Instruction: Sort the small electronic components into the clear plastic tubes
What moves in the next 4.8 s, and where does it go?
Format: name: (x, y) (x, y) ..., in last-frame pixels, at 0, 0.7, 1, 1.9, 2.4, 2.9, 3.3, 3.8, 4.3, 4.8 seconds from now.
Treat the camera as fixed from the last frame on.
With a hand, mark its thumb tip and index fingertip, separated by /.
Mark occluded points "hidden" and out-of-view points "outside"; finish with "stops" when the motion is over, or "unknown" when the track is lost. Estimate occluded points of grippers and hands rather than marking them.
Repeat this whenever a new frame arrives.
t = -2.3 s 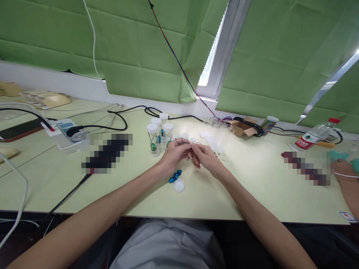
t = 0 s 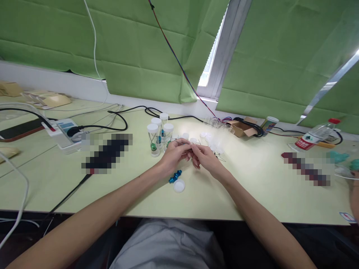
right hand: (190, 143)/(191, 158) (191, 143)/(191, 158) (190, 143)/(190, 158) (191, 143)/(191, 158) (190, 143)/(191, 159) (191, 144)/(190, 159) (190, 144)/(191, 159) (190, 144)/(191, 159) (196, 139)/(193, 161) (192, 140)/(195, 151)

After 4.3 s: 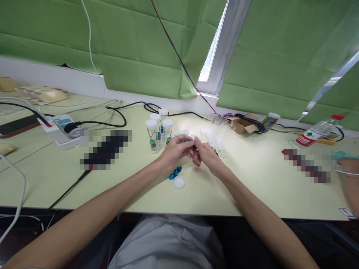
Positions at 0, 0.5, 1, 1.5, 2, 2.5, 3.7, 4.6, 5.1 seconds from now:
right hand: (195, 135)/(193, 157) (192, 137)/(194, 147) (196, 134)/(194, 152) (196, 133)/(194, 154) (194, 135)/(192, 152) (197, 134)/(193, 154) (197, 134)/(193, 157) stops

